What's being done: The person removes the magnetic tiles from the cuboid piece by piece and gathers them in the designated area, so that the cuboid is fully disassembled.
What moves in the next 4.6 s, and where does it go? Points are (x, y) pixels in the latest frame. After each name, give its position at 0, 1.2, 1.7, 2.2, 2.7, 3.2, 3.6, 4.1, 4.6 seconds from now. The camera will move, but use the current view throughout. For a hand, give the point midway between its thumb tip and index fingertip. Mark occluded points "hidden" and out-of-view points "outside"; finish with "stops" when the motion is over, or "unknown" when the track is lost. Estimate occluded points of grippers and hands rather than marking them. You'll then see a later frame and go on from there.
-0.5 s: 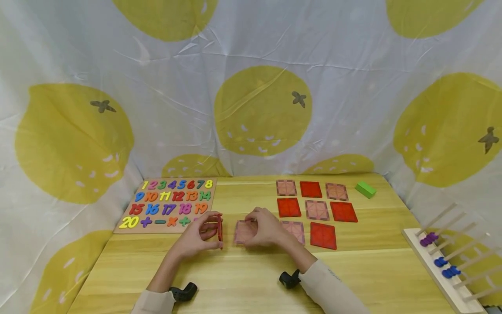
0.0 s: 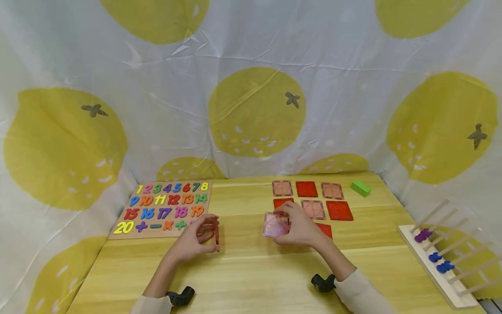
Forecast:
pink square magnetic tile: (275, 224) (342, 231) (350, 234) stops
red square magnetic tile: (217, 233) (217, 233) (217, 233) (217, 233) (217, 233) (223, 232) (246, 239) (278, 253) (293, 264)
left hand: (214, 232) (214, 233) (214, 233) (214, 233) (214, 233) (222, 233) (248, 241) (278, 256) (293, 266)
right hand: (269, 227) (334, 233) (342, 237) (343, 237) (340, 230) (328, 224) (321, 223) (318, 223) (316, 223)

